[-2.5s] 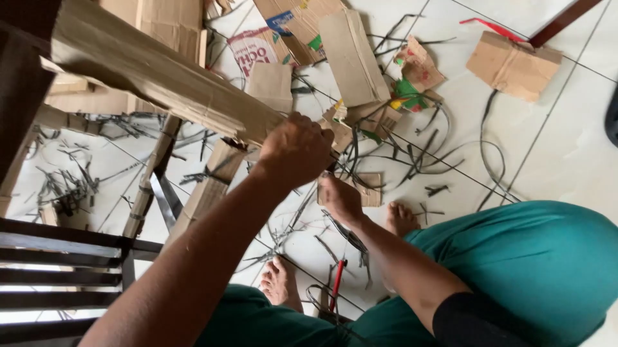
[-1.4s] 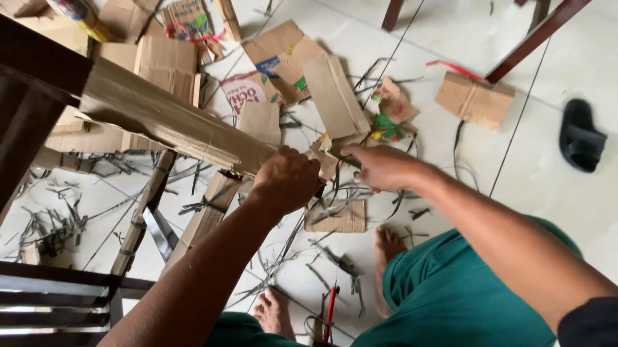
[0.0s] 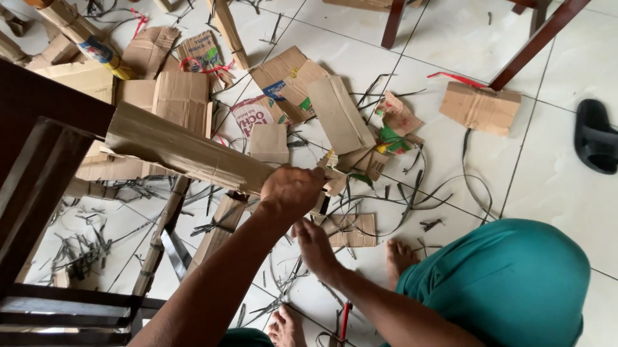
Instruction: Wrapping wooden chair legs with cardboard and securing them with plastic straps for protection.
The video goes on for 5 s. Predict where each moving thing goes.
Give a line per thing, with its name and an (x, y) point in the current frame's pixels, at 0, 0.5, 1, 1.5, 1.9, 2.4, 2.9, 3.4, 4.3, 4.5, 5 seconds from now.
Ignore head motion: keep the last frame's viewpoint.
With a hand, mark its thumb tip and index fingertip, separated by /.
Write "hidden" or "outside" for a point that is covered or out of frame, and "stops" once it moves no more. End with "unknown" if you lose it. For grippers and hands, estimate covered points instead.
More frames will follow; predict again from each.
long folded cardboard sleeve: (208, 161) (214, 164) (218, 164) stops
black plastic strap: (307, 214) (297, 225) (320, 182) (316, 187) (311, 187) (303, 189) (313, 189) (307, 190) (309, 186) (312, 187) (297, 177)
left hand: (300, 180)/(303, 190) (316, 191)/(307, 192) (310, 186)/(299, 191) (312, 179)/(299, 186) (299, 182)/(302, 196) (287, 196)/(284, 197) (288, 193)/(285, 192) (283, 183)/(280, 179) (306, 192)/(307, 193) (298, 192)/(300, 188) (310, 190)/(316, 205)
right hand: (298, 222)/(291, 236) (300, 235)/(290, 242) (329, 187)/(332, 192) (329, 182)/(328, 191) (320, 183)/(318, 190) (314, 186)/(315, 196) (323, 183)/(327, 197) (325, 185)/(326, 196) (328, 184)/(321, 174) (337, 188)/(331, 187) (316, 187)/(305, 174)

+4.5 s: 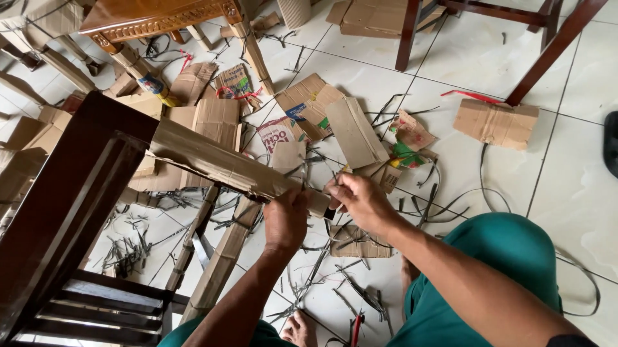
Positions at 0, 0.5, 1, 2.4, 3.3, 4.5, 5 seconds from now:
long folded cardboard sleeve: (239, 172) (238, 173) (239, 171) (232, 172) (263, 185) (252, 182) (252, 183)
black plastic strap: (315, 190) (300, 180) (315, 197) (310, 192) (321, 209) (317, 199) (317, 202)
left hand: (303, 195)/(306, 192) (313, 192)/(317, 205) (309, 198)/(311, 193) (308, 197)/(305, 194) (303, 227)/(309, 219) (313, 212)/(315, 215) (320, 211)/(320, 214)
right hand: (334, 190)/(330, 190) (314, 187)/(306, 177) (326, 207)/(330, 210) (318, 197)/(321, 196) (343, 200)/(331, 198) (348, 175)/(313, 183) (325, 171)/(319, 169)

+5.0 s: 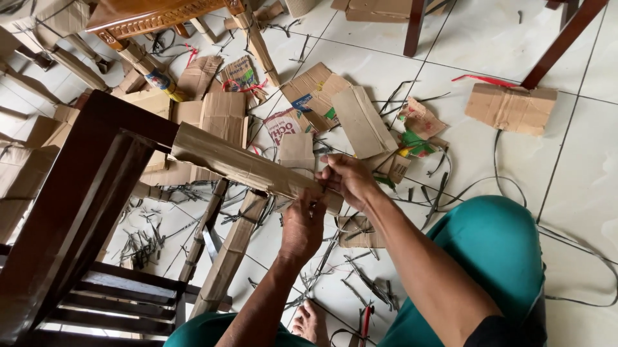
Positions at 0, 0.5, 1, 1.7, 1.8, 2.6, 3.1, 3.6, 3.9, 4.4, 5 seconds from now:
black plastic strap: (323, 190) (319, 187) (328, 185) (327, 180) (327, 178) (333, 186) (336, 186) (327, 185) stops
left hand: (325, 199)/(325, 202) (319, 198)/(323, 202) (320, 185)/(317, 190) (327, 187)/(330, 188) (323, 186)/(325, 187) (335, 198)/(338, 196) (332, 192)/(329, 190) (334, 196)/(330, 199) (339, 201)/(338, 202) (337, 203)/(347, 195) (342, 207)/(346, 197)
right hand: (330, 158)/(324, 157) (310, 143)/(302, 144) (343, 150)/(339, 149) (331, 171)/(319, 172) (334, 182)/(329, 186) (330, 182)/(324, 186) (327, 181)/(320, 187) (320, 179)/(319, 189) (324, 188)/(322, 194) (342, 195)/(329, 200) (332, 188)/(322, 183)

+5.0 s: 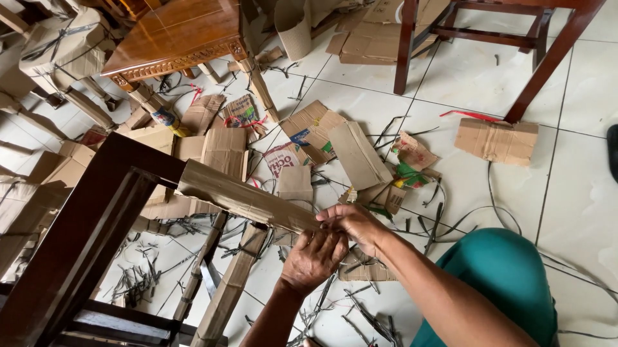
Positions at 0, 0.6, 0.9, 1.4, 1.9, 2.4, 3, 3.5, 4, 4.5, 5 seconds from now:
black plastic strap: (326, 226) (328, 226) (331, 223) (331, 223) (325, 236) (326, 243) (336, 267) (323, 249) stops
red-handled knife: outside outside outside outside outside outside outside outside (359, 295) (348, 270) (346, 265)
left hand: (340, 244)/(343, 234) (333, 241)/(342, 228) (338, 247)/(345, 234) (333, 238)/(344, 227) (326, 270)/(338, 259) (303, 247)/(311, 259) (327, 257)/(331, 264) (320, 257)/(322, 269) (318, 262)/(326, 274) (321, 263)/(329, 267) (322, 263)/(330, 268)
right hand: (329, 225)/(319, 220) (325, 224)/(321, 218) (328, 208)/(333, 215) (326, 210)/(330, 214) (329, 206)/(322, 202) (339, 223)/(340, 227) (362, 297)/(371, 302) outside (374, 305)/(374, 311) (356, 279)/(358, 283) (353, 273)/(352, 277)

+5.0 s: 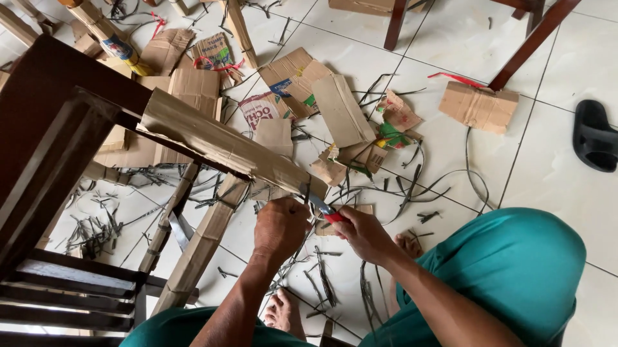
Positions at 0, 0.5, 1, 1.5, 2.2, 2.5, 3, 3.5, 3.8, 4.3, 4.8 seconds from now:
dark wooden slat-back chair: (66, 183) (66, 183) (66, 183) (54, 218) (85, 200) (82, 205) (76, 214) (95, 225) (109, 237) (86, 212) (84, 191)
red-handled knife: (330, 214) (368, 156) (334, 251) (326, 307) stops
long black plastic strap: hidden hidden hidden hidden hidden hidden (165, 234) (165, 234) (206, 211) (277, 246) (307, 205)
left hand: (306, 210)/(313, 216) (321, 238)/(309, 248) (71, 247)/(29, 244) (69, 323)/outside outside/(76, 333) unknown
right hand: (335, 223)/(334, 227) (359, 167)/(355, 169) (333, 259)/(334, 258) (343, 218)/(342, 233) (333, 197)/(333, 197) (324, 226)/(330, 223) (300, 237)/(306, 239) (254, 212)/(237, 203) (252, 213)/(252, 213) (316, 236)/(314, 239) (337, 196)/(336, 191)

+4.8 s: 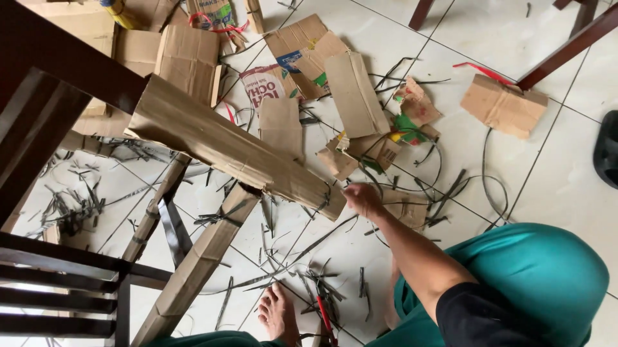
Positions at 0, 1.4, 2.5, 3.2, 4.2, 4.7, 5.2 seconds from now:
dark wooden slat-back chair: (63, 169) (22, 216) stops
long folded cardboard sleeve: (232, 152) (232, 152) (232, 152) (232, 152) (245, 161) (252, 160) (257, 160)
long black plastic strap: (333, 229) (380, 346) hidden hidden hidden (67, 176) (5, 261)
left hand: (285, 317)/(275, 285) (270, 303)/(229, 215) (267, 201)/(300, 227) (311, 209)/(320, 214) (184, 138)/(196, 152) (157, 132)/(177, 135) (163, 132)/(190, 135)
right hand: (350, 198)/(348, 191) (398, 107)/(382, 125) (324, 210)/(312, 202) (293, 166)/(275, 174) (285, 125)/(278, 127) (233, 138)/(234, 130) (215, 119)/(213, 125)

